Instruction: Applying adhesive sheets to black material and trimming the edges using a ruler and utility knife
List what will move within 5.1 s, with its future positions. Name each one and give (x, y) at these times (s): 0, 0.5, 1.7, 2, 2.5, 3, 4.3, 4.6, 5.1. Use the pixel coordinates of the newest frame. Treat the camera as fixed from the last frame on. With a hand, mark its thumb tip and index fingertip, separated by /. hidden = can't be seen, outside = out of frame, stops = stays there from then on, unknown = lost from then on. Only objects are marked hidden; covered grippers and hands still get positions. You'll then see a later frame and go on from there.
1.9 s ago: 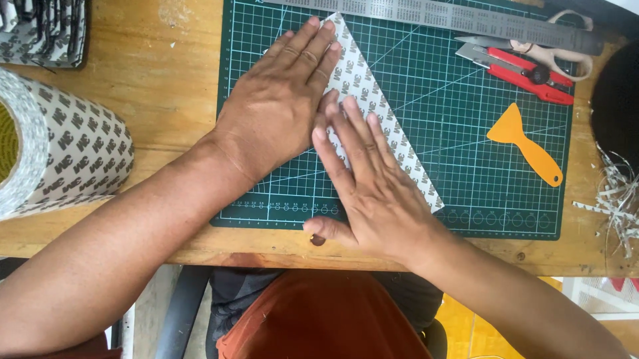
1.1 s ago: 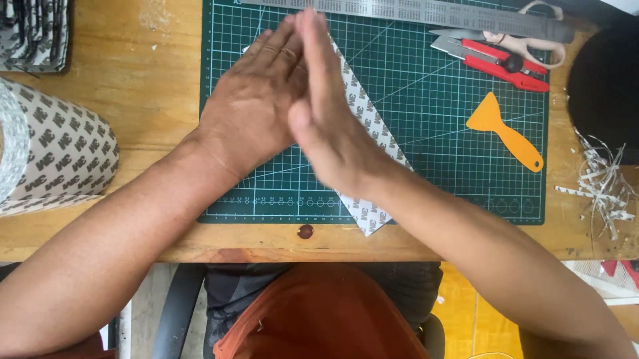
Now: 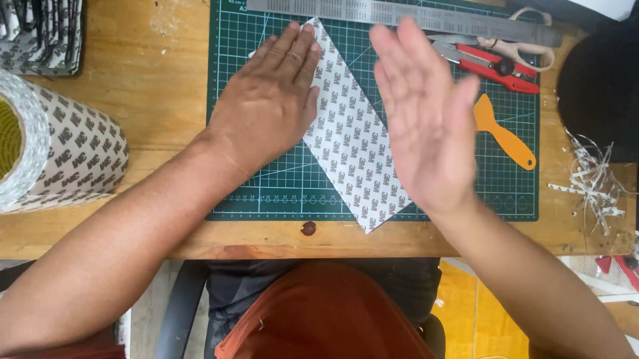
orange plastic scraper: (498, 132) (498, 132) (498, 132) (498, 132) (498, 132) (492, 137) (400, 201) (371, 166) (339, 84)
left hand: (321, 90)/(318, 45) (324, 96)/(337, 51) (409, 233)/(432, 149) (419, 234)/(436, 149) (361, 157)/(351, 96) (342, 162)/(334, 112) (326, 138)/(325, 84) (331, 140)/(324, 110) (341, 199)/(334, 150)
right hand: (465, 90)/(396, 30) (418, 106)/(392, 79) (342, 21)/(357, 4) (350, 13)/outside (482, 84)/(485, 77) (488, 150)/(505, 143) (415, 232)/(394, 190) (386, 201)/(372, 162) (351, 133)/(342, 97)

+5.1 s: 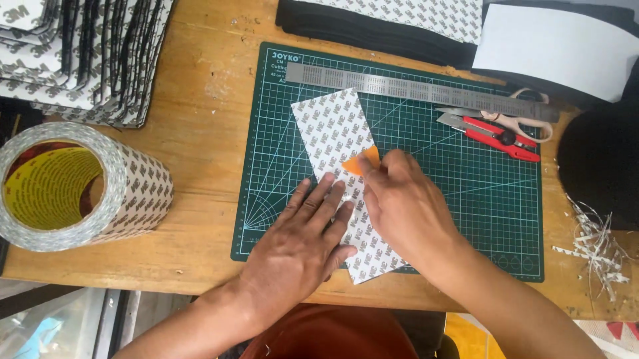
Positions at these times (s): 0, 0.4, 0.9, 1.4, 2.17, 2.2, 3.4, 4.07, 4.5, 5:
orange plastic scraper: (364, 163) (336, 106) (353, 166) (331, 110) (345, 89) (349, 86) (313, 143) (301, 129) (319, 151) (338, 211)
left hand: (357, 251)/(351, 204) (355, 247)/(350, 206) (361, 257)/(342, 198) (360, 255)/(341, 198) (357, 255)/(341, 201) (357, 255)/(341, 201) (355, 243)/(335, 180) (354, 244)/(333, 180) (304, 170)/(311, 137) (320, 181)/(320, 147)
right hand: (367, 189)/(360, 156) (344, 134)/(339, 108) (366, 190)/(359, 162) (345, 128)/(341, 103) (370, 103)/(363, 80) (373, 99)/(366, 77) (328, 160)/(319, 137) (315, 145)/(310, 124) (332, 176)/(325, 166) (353, 242)/(327, 206)

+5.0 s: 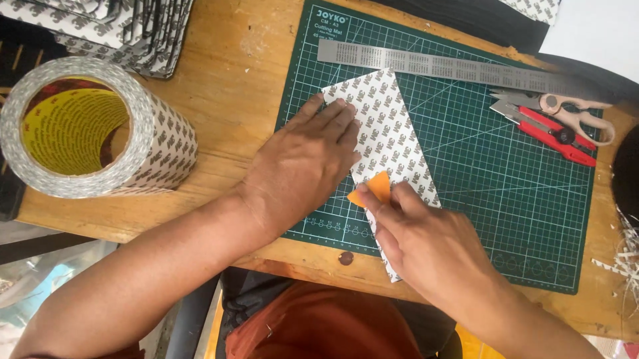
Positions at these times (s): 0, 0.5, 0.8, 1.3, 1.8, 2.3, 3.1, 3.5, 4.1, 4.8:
orange plastic scraper: (373, 192) (423, 265) (501, 183) (449, 115) (470, 209) (516, 217) (595, 250) stops
long steel ruler: (462, 70) (462, 70) (462, 70) (462, 70) (462, 70) (462, 70) (475, 66) (474, 65) (488, 64) (505, 68)
left hand: (353, 158)/(357, 121) (369, 168)/(352, 129) (375, 144)/(380, 90) (377, 149)/(378, 98) (377, 149)/(376, 97) (378, 148)/(381, 98) (392, 128)/(398, 103) (390, 129)/(399, 105) (405, 143)/(407, 109) (377, 252)/(416, 258)
right hand: (380, 228)/(356, 186) (428, 308)/(402, 260) (421, 190)/(414, 138) (412, 134)/(398, 104) (443, 246)/(435, 199) (504, 250)/(490, 214) (429, 79)/(425, 54) (430, 81)/(431, 50) (445, 67)/(452, 36) (637, 27)/(626, 15)

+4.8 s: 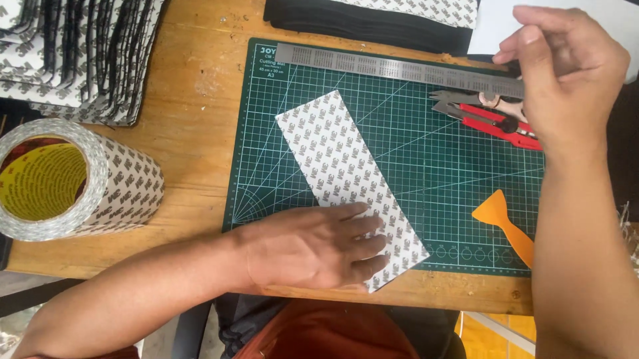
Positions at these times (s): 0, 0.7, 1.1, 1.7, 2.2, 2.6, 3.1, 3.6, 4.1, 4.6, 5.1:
black rectangular piece with white 3M adhesive backing: (351, 187) (280, 108) (302, 117) (326, 121) (325, 119) (367, 105) (392, 70) (402, 62) (378, 112) (352, 182) (338, 195)
left hand: (342, 261)/(377, 261) (172, 34)/(185, 45) (209, 44)/(217, 53) (223, 36)/(252, 48) (251, 63)/(243, 62) (287, 79)/(272, 64) (270, 100)/(272, 88) (269, 80)/(272, 92) (276, 92)/(268, 62) (326, 163)/(310, 148) (351, 178)/(356, 148)
right hand: (525, 26)/(515, 18) (400, 184)/(359, 131) (385, 172)/(370, 141) (395, 169)/(385, 143) (392, 171)/(383, 149) (444, 122)/(434, 98) (485, 74)/(461, 82) (485, 69)/(467, 87) (461, 87)/(464, 85) (401, 146)/(390, 140) (495, 64)/(480, 44)

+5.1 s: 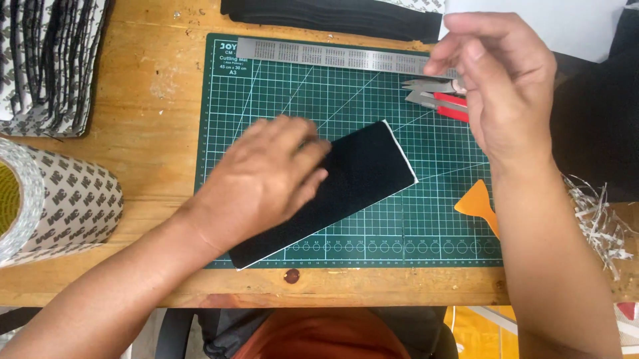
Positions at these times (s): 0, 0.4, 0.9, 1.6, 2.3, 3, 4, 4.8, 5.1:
black rectangular piece with white 3M adhesive backing: (315, 193) (313, 190) (313, 190) (308, 174) (311, 167) (308, 172) stops
orange plastic scraper: (485, 211) (492, 215) (522, 195) (515, 197) stops
long steel ruler: (387, 62) (387, 62) (387, 62) (387, 62) (387, 62) (427, 51) (436, 225) (397, 235) (405, 242)
left hand: (326, 176)/(329, 144) (463, 263)/(485, 222) (500, 226)/(517, 193) (382, 224)/(371, 178) (386, 227)/(375, 168) (375, 212)/(368, 176) (382, 193)/(383, 157) (399, 193)/(395, 154) (401, 196)/(397, 157)
right hand: (467, 46)/(451, 24) (519, 27)/(499, 15) outside (498, 128)/(505, 103) (422, 84)/(414, 48) (477, 61)/(461, 45) (435, 294)/(452, 242) (391, 283)/(414, 240) (407, 263)/(421, 239)

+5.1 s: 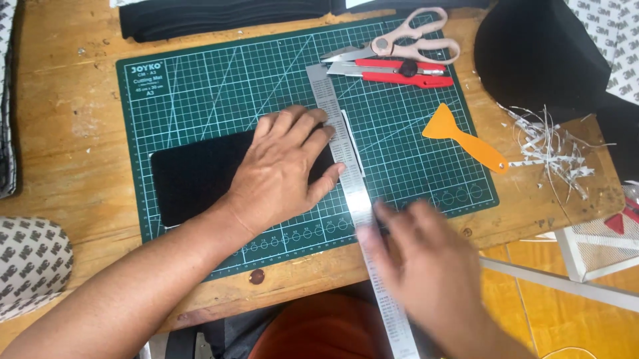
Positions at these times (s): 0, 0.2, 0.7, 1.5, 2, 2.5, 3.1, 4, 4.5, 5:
scissors with pale pink handles: (396, 46) (396, 46) (406, 50) (397, 59) (402, 50) (413, 50) (465, 31) (519, 142) (206, 60) (131, 79)
red utility knife: (393, 74) (393, 74) (388, 65) (383, 75) (380, 62) (380, 74) stops
left hand: (343, 168)/(331, 132) (342, 171)/(331, 132) (341, 169)/(331, 132) (341, 169)/(332, 131) (342, 168)/(333, 130) (341, 169)/(332, 131) (341, 169)/(332, 132) (339, 170)/(329, 131) (339, 172)/(330, 134) (331, 171)/(332, 145)
right hand: (362, 233)/(376, 206) (396, 110)/(408, 66) (376, 74)/(401, 39) (384, 91)/(385, 41) (377, 88)/(382, 26) (402, 63)/(407, 33) (450, 44)/(459, 26) (501, 155)/(516, 122) (200, 70)/(196, 57) (116, 83)/(118, 73)

